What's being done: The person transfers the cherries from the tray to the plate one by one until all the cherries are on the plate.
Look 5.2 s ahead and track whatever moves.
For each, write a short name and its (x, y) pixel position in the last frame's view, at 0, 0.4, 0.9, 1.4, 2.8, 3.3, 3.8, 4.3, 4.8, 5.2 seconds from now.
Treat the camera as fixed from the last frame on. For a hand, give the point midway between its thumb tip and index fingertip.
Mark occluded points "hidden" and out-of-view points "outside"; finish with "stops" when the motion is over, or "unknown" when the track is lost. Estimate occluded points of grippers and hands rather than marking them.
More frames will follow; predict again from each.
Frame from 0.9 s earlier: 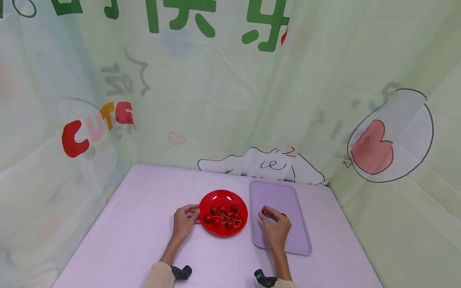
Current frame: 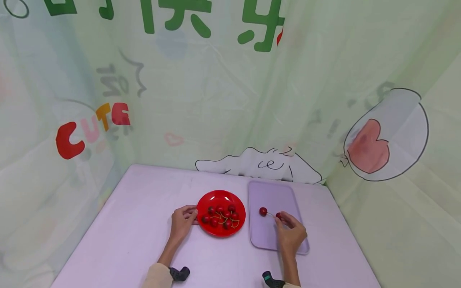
red cherry with stem: (279, 215) (279, 215) (279, 215) (281, 217) (283, 216) (281, 215) (278, 214) (273, 213) (268, 211) (261, 209)
right hand: (290, 213) (297, 217) (297, 222) (298, 222) (299, 220) (299, 220) (295, 218) (290, 217) (284, 215) (278, 213)

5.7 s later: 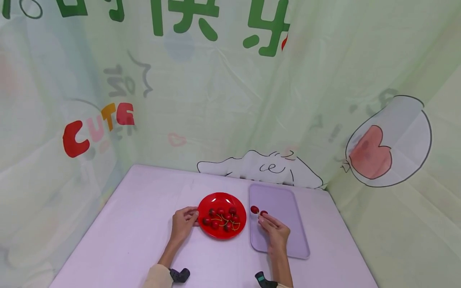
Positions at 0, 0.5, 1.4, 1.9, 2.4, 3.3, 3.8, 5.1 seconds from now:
red cherry with stem: (254, 210) (248, 207) (236, 205) (231, 205) (228, 206) (227, 207) stops
right hand: (273, 214) (267, 211) (256, 208) (249, 207) (246, 207) (241, 207) (239, 207) (261, 205)

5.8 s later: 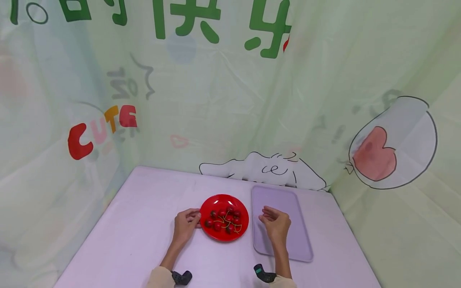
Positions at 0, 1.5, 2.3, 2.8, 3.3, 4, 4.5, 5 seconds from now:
right hand: (272, 211) (288, 218) (288, 220) (288, 220) (288, 220) (287, 220) (287, 218) (286, 217)

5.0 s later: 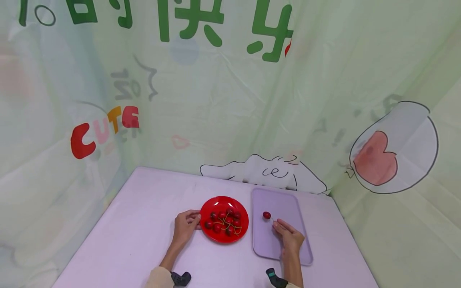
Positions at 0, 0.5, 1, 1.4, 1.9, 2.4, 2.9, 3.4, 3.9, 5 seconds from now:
red cherry with stem: (267, 215) (264, 214) (262, 214) (259, 213) (253, 211) (246, 209) (238, 210) (234, 206) (228, 205) (223, 207)
right hand: (286, 219) (282, 219) (281, 217) (279, 217) (272, 213) (267, 211) (260, 210) (255, 207) (249, 205) (242, 205)

